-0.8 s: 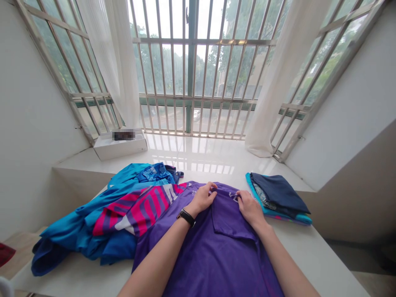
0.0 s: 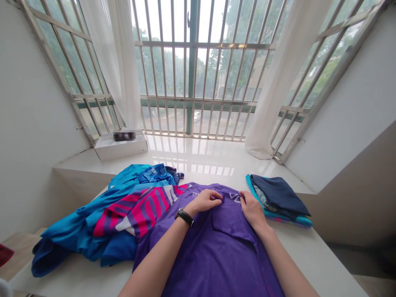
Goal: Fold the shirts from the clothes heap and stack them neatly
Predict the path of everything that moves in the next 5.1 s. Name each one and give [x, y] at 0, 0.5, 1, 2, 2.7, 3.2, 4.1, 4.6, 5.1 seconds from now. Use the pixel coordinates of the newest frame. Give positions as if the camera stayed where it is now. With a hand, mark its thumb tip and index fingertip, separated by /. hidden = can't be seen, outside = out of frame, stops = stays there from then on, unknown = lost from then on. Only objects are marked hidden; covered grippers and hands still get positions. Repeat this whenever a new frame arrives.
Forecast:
purple shirt with pink striped sleeve: [203, 247] [204, 250] [204, 249] [203, 246] [207, 246] [201, 246] [203, 251] [211, 251] [212, 246]
left hand: [221, 202]/[223, 199] [218, 203]/[220, 195] [215, 205]/[217, 195] [236, 222]/[231, 202] [233, 215]/[230, 198] [139, 208]/[135, 189] [129, 201]/[126, 200] [203, 181]/[194, 192] [195, 195]/[196, 192]
right hand: [242, 197]/[237, 194] [240, 200]/[238, 196] [238, 200]/[236, 195] [233, 206]/[235, 195] [228, 207]/[230, 194] stops

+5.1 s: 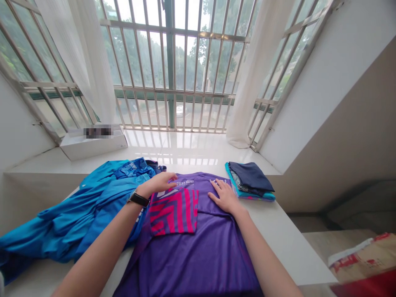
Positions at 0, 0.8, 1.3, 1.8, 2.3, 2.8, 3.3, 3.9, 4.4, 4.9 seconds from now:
left hand: [176, 185]/[178, 182] [163, 193]/[165, 188] [166, 181]/[162, 182] [160, 180]/[159, 180] [156, 180]/[158, 180] [161, 177]/[163, 177] [196, 204]/[194, 184] [194, 207]/[193, 184] [194, 208]/[191, 183] unknown
right hand: [209, 194]/[211, 182] [189, 192]/[191, 190] [193, 181]/[195, 184] [191, 190]/[192, 182] [192, 186]/[192, 181] [194, 185]/[194, 180] [197, 186]/[196, 185] [194, 187]/[195, 184] [193, 188]/[197, 180] [195, 187]/[197, 188]

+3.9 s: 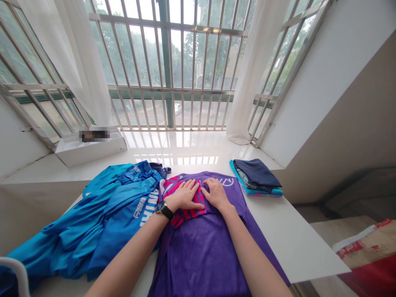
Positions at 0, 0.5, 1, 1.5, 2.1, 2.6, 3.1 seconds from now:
right hand: [202, 188]/[202, 184] [201, 189]/[203, 180] [203, 187]/[204, 188] [206, 184]/[205, 187] [204, 185]/[201, 184] [191, 198]/[190, 185] [194, 198]/[194, 185]

